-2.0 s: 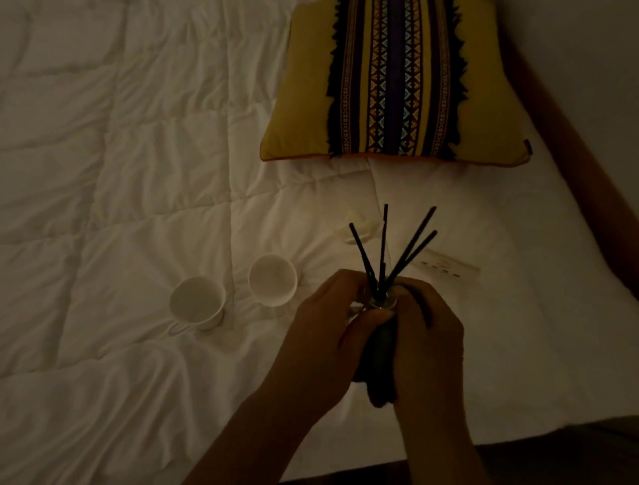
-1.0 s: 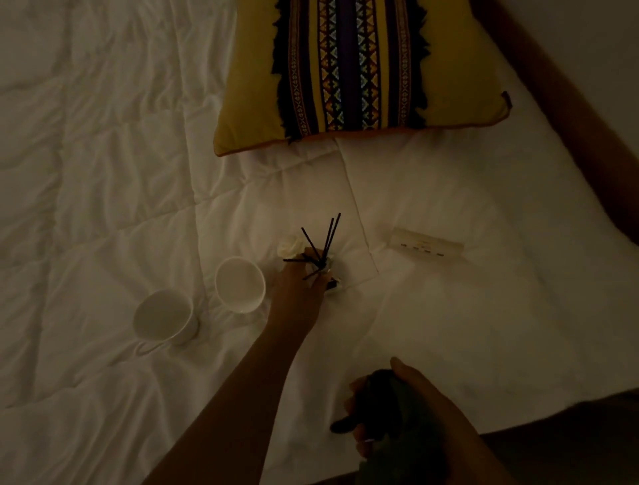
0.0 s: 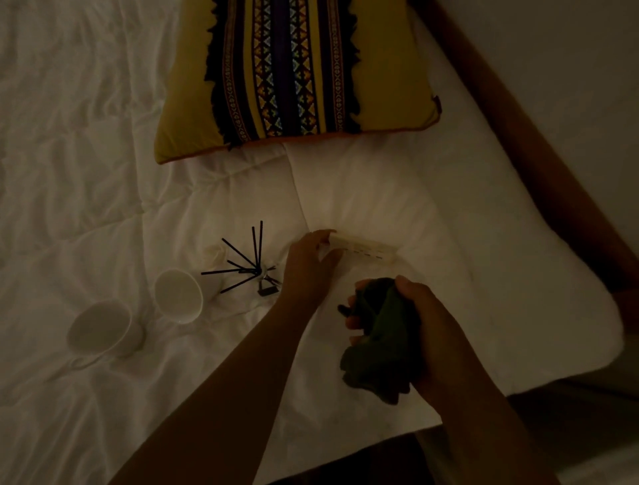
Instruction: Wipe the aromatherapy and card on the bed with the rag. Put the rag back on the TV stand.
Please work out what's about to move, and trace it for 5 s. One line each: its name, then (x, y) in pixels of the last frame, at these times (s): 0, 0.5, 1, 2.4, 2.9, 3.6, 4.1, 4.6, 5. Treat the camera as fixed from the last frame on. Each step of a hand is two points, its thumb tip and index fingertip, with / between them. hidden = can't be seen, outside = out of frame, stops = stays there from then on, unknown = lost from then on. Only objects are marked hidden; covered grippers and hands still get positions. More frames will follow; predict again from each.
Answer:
no-smoking sign card: (361, 247) (361, 253) (339, 266) (340, 292) (348, 259) (320, 275) hidden hidden hidden
dark green rag: (382, 338) (369, 311) (290, 288) (405, 295) (403, 347) (339, 392) hidden hidden hidden
left hand: (336, 248)/(332, 228) (344, 262)/(337, 263) (290, 281)/(307, 277) (316, 294)/(324, 287) (324, 260)/(329, 252) (325, 408)/(328, 388) unknown
right hand: (391, 287)/(360, 293) (370, 285)/(394, 250) (293, 278)/(293, 239) (411, 266)/(412, 242) (419, 319)/(420, 288) (343, 357)/(337, 319) unknown

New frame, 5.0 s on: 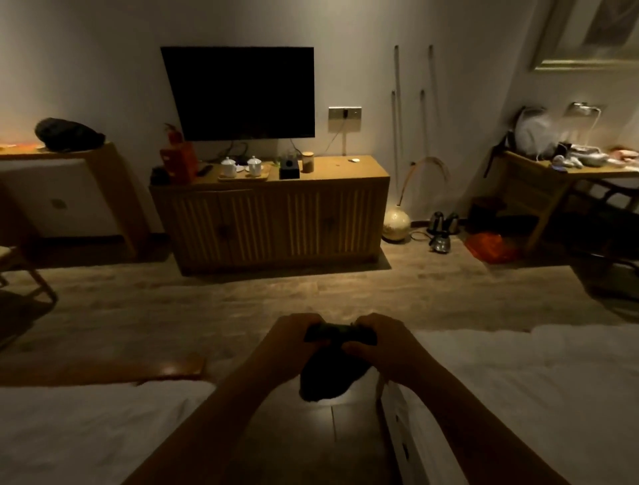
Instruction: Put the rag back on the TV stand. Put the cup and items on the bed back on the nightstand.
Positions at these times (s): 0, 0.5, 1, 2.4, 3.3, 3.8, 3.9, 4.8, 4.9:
dark green rag: (333, 360) (340, 220) (338, 163) (334, 172) hidden hidden hidden hidden hidden
left hand: (326, 335)/(323, 342) (335, 211)/(338, 211) (335, 159)/(337, 157) (327, 170)/(328, 168) (385, 206)/(385, 208) (400, 337)/(399, 338) (404, 376)/(404, 375) unknown
right hand: (344, 343)/(355, 344) (345, 210)/(347, 212) (341, 159)/(342, 159) (337, 170)/(341, 171) (383, 206)/(382, 208) (373, 349)/(374, 351) (371, 395)/(369, 395) unknown

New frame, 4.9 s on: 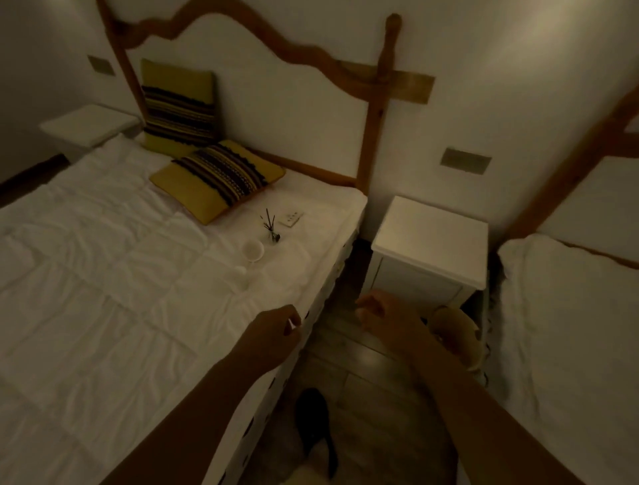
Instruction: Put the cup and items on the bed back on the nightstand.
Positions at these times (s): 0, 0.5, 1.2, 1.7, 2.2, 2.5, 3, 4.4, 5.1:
white cup: (238, 277) (238, 277) (238, 277) (243, 270) (336, 216) (381, 204) (411, 200) hidden hidden
white cup: (253, 251) (253, 251) (253, 251) (265, 250) (358, 213) (407, 208) (433, 209) hidden hidden
left hand: (300, 328)/(297, 327) (273, 256)/(271, 257) (254, 270)/(222, 259) (256, 270)/(230, 261) (344, 219)/(332, 205) (388, 210)/(381, 191) (412, 206)/(414, 190) (290, 239)/(288, 243) (281, 234)/(273, 228)
right hand: (357, 310)/(355, 305) (300, 239)/(300, 234) (259, 261)/(241, 244) (265, 257)/(256, 238) (349, 215)/(356, 198) (399, 208)/(411, 191) (425, 207)/(443, 196) (297, 212)/(299, 204) (294, 219)/(299, 216)

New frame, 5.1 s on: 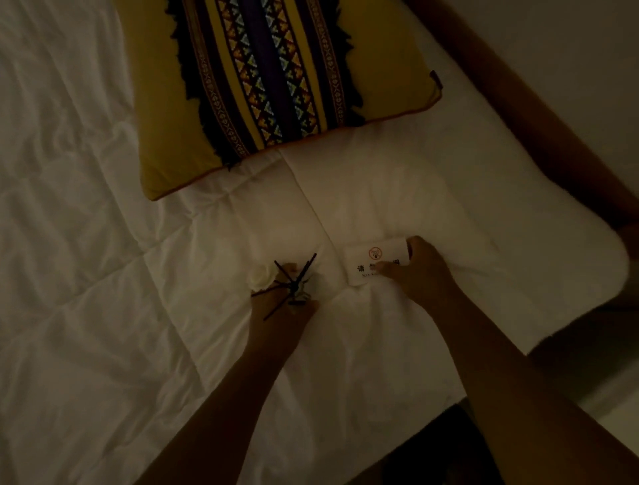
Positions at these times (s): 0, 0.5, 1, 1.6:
reed diffuser bottle: (297, 294) (441, 327) outside outside
no-smoking sign card: (377, 261) (563, 361) outside outside
left hand: (315, 301)/(307, 274) (462, 348)/(457, 311) outside outside
right hand: (374, 264)/(395, 250) (557, 366)/(576, 354) outside outside

